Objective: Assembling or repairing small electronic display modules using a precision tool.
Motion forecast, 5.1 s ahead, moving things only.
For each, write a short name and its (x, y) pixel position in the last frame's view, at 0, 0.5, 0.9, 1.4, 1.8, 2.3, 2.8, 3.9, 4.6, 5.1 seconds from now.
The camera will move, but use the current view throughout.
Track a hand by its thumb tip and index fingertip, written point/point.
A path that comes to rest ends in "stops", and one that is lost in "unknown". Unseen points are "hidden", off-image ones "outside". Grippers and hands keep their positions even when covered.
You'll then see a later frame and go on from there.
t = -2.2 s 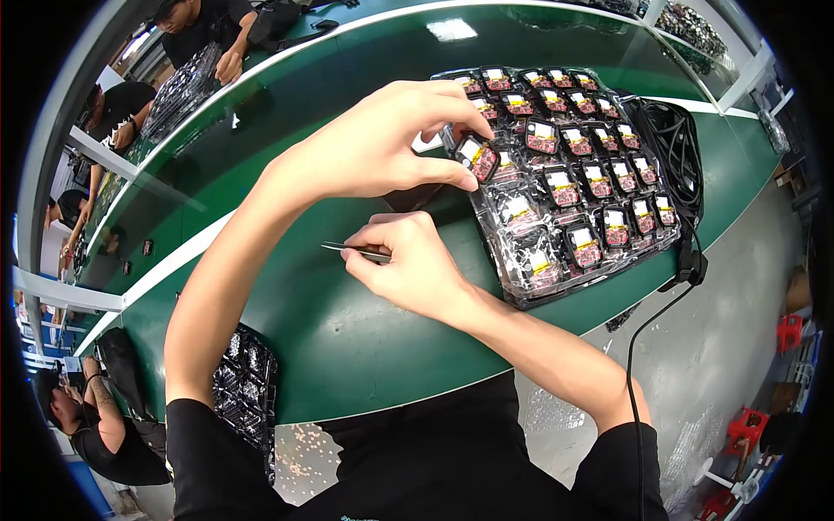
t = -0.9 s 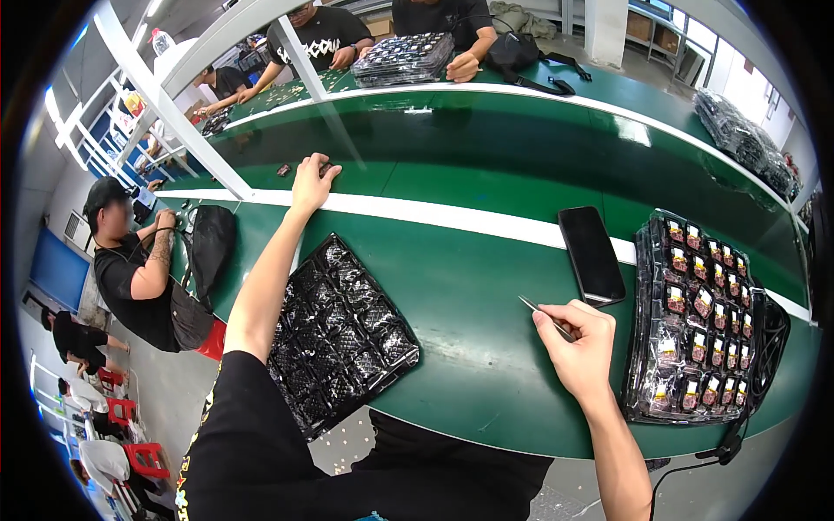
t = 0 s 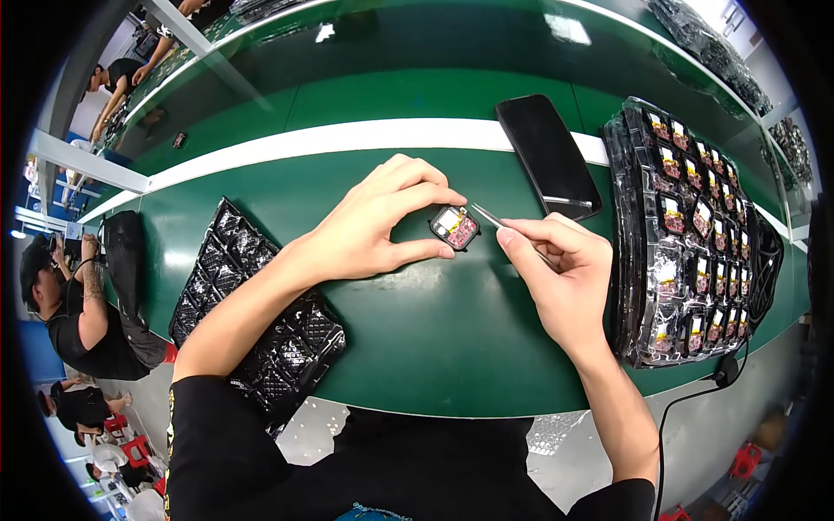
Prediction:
metal tweezers: (513, 236) (509, 257) (504, 253) (506, 256) (503, 255) (502, 260) (503, 264) (513, 243) (506, 241) (504, 242)
black watch module with red circuit board: (453, 227) (450, 240) (450, 240) (451, 240) (448, 244) (446, 247) (447, 248) (648, 250) (674, 269) (674, 269)
black watch module with red circuit board: (180, 139) (180, 139) (180, 139) (180, 139) (180, 139) (180, 139) (180, 139) (180, 139) (180, 139) (234, 116)
left hand: (441, 256)/(462, 202) (438, 276)/(458, 225) (437, 274)/(457, 224) (441, 273)/(458, 222) (427, 274)/(452, 226) (429, 277)/(455, 230) (433, 279)/(456, 234) (600, 268)/(631, 206) (452, 121)/(464, 88) (248, 115)/(233, 100)
right hand: (505, 236)/(503, 225) (502, 254)/(500, 247) (499, 252)/(496, 245) (496, 254)/(495, 237) (497, 255)/(493, 242) (494, 259)/(490, 248) (496, 261)/(491, 252) (489, 234)/(493, 220) (498, 240)/(496, 230) (493, 240)/(493, 230)

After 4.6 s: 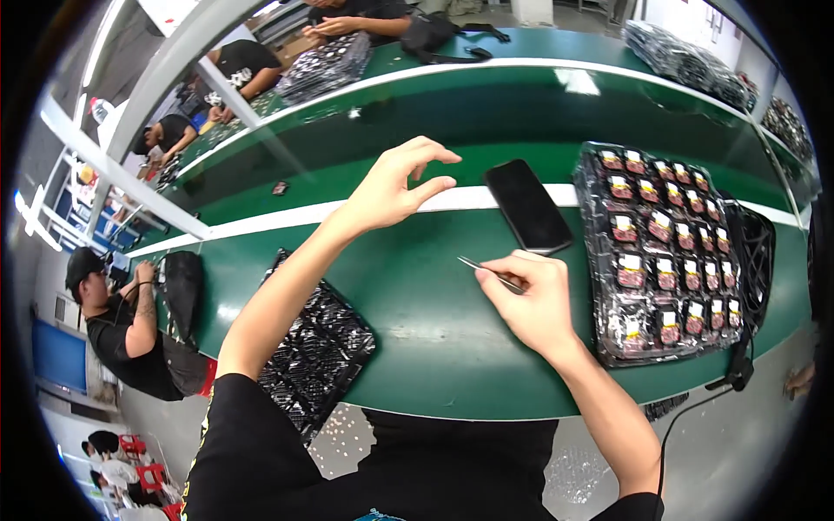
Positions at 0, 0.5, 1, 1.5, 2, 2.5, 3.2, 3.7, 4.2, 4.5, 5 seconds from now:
metal tweezers: (491, 274) (492, 275) (499, 266) (496, 274) (493, 289) (491, 287) (488, 287) (489, 290) (487, 290) (487, 292) (495, 274)
black watch module with red circuit board: (279, 189) (281, 187) (421, 256) (436, 259) (441, 276) (441, 276) (442, 275) (440, 281) stops
left hand: (446, 189)/(452, 162) (293, 187)/(279, 173) (428, 280)/(454, 234) (443, 291)/(455, 243) (440, 308)/(453, 268) (438, 309)/(453, 268) (438, 304)/(449, 265) (432, 311)/(451, 272) stops
right hand: (484, 273)/(483, 266) (483, 275)/(483, 268) (490, 267)/(489, 261) (487, 276)/(487, 267) (488, 287)/(486, 282) (485, 286)/(482, 281) (481, 285)/(475, 272) (482, 290)/(481, 283) (480, 290)/(478, 283) (480, 292)/(477, 286) (486, 271)/(485, 266)

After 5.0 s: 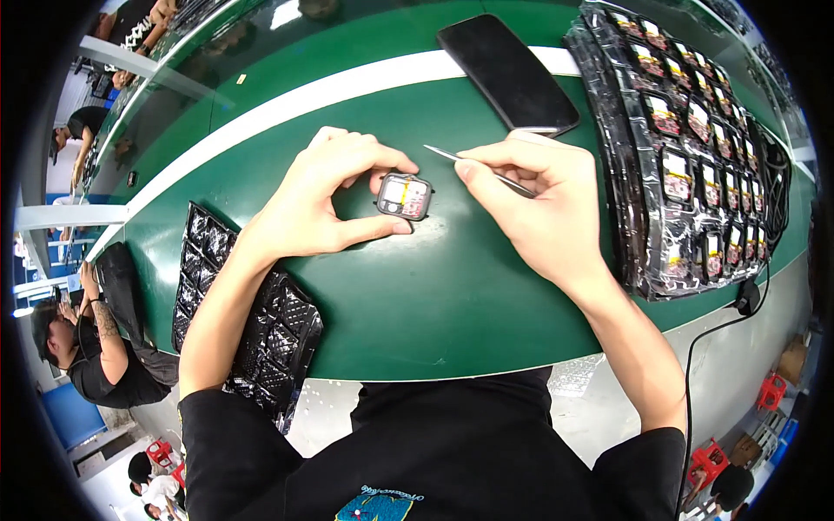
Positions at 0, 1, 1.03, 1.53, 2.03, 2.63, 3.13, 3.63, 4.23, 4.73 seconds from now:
metal tweezers: (480, 171) (496, 169) (497, 169) (505, 168) (476, 164) (470, 168) (482, 148) (485, 155) (474, 184) (478, 185)
black watch module with red circuit board: (404, 197) (679, 248) (676, 247) (686, 250) stops
black watch module with red circuit board: (133, 177) (133, 177) (133, 177) (133, 177) (140, 166) (146, 156) (397, 178) (414, 178) stops
left hand: (396, 235)/(410, 173) (636, 255)/(693, 220) (634, 252)/(691, 223) (499, 151)/(521, 109) (163, 145)/(143, 140) (154, 152)/(142, 145) (405, 208)/(439, 144) (412, 216)/(423, 155) (409, 215)/(418, 157) (409, 221)/(421, 150)
right hand: (466, 168)/(462, 160) (468, 147)/(478, 115) (471, 148)/(480, 117) (468, 169)/(469, 163) (463, 166)/(463, 156) (456, 171)/(455, 160) (471, 152)/(465, 143) (479, 161)/(471, 148) (467, 184)/(467, 178) (467, 182)/(464, 172)

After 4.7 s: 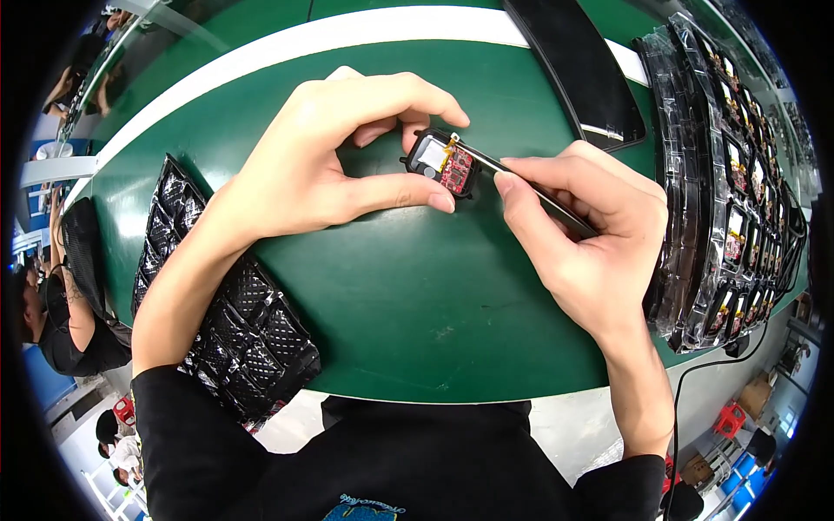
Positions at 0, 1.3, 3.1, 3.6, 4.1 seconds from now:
metal tweezers: (524, 188) (518, 193) (517, 203) (544, 162) (546, 148)
black watch module with red circuit board: (442, 163) (435, 179) (446, 186) (456, 163) (449, 80)
left hand: (427, 214)/(460, 128) (413, 224)/(448, 148) (413, 230)/(437, 153) (417, 193)/(446, 122) (303, 136)/(305, 68)
right hand: (511, 181)/(509, 168) (509, 193)/(502, 176) (503, 199)/(498, 186) (532, 158)/(530, 144) (534, 145)/(532, 132)

